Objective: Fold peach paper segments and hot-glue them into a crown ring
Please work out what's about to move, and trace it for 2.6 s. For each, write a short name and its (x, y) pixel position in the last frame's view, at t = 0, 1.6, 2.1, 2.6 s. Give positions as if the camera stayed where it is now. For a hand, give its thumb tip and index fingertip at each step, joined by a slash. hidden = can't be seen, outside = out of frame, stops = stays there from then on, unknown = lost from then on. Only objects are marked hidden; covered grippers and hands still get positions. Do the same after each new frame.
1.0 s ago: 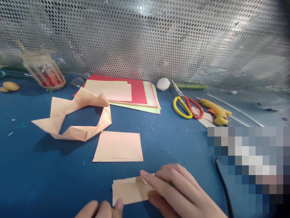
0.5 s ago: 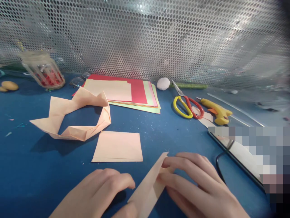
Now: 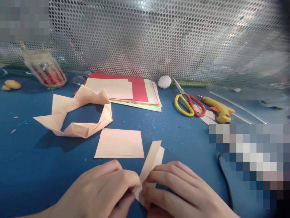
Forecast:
folded peach paper segment: (149, 170) (159, 181) (154, 203) (151, 201)
right hand: (150, 201)/(144, 196) (157, 180)/(151, 166) (159, 191)/(143, 183) (160, 189)/(145, 174)

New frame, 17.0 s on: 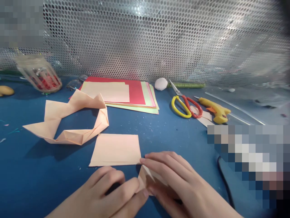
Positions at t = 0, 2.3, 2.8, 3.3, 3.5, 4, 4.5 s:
folded peach paper segment: (149, 180) (160, 193) (163, 207) (163, 206) (162, 208) (161, 208) (159, 202)
right hand: (156, 182)/(139, 164) (152, 179)/(148, 186) (157, 184)/(145, 189) (159, 182)/(148, 189) (166, 187)/(150, 196) (169, 195)/(152, 202) (163, 179)/(147, 184)

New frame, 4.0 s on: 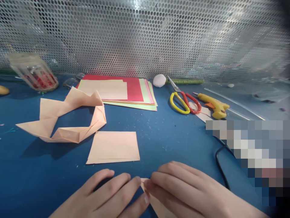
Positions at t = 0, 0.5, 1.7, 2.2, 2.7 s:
folded peach paper segment: (157, 203) (155, 198) (153, 200) (154, 198) (157, 199)
left hand: (126, 209)/(145, 197) (120, 198)/(138, 183) (127, 192)/(139, 182) unknown
right hand: (164, 190)/(149, 197) (158, 175)/(143, 180) (157, 180)/(148, 191) (162, 182)/(153, 193) (163, 178)/(153, 192)

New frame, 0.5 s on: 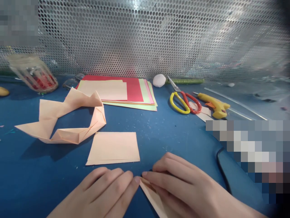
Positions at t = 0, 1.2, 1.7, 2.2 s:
left hand: (120, 199)/(138, 185) (127, 194)/(139, 183) unknown
right hand: (158, 176)/(144, 181) (157, 181)/(148, 192) (162, 184)/(153, 195) (163, 179)/(153, 194)

